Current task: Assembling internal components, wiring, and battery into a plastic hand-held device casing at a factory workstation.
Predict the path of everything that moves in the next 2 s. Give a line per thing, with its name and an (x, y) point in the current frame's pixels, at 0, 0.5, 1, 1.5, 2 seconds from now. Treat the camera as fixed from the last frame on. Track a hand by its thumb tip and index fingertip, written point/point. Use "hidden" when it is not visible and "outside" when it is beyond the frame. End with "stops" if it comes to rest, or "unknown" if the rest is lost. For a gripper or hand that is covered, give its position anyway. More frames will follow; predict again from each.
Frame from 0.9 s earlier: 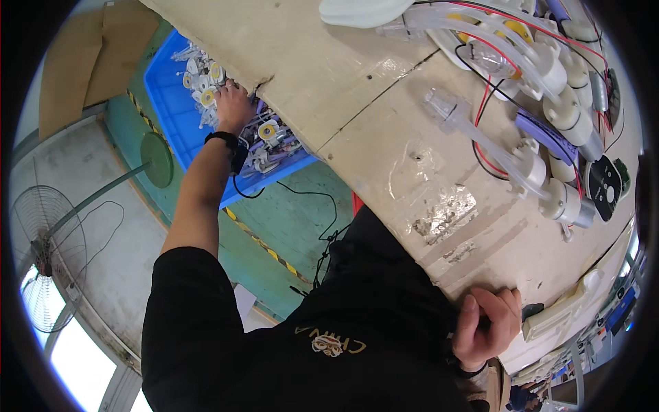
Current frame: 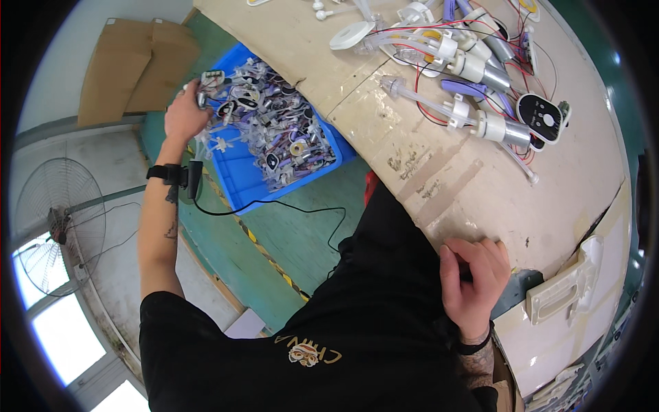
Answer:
bunch of wired pump assemblies: (222, 103) (93, 85) hidden outside outside
right hand: (446, 249)/(451, 246) (441, 249)/(444, 253) (440, 249)/(443, 252) (434, 251)/(437, 252) (478, 319)/(488, 313)

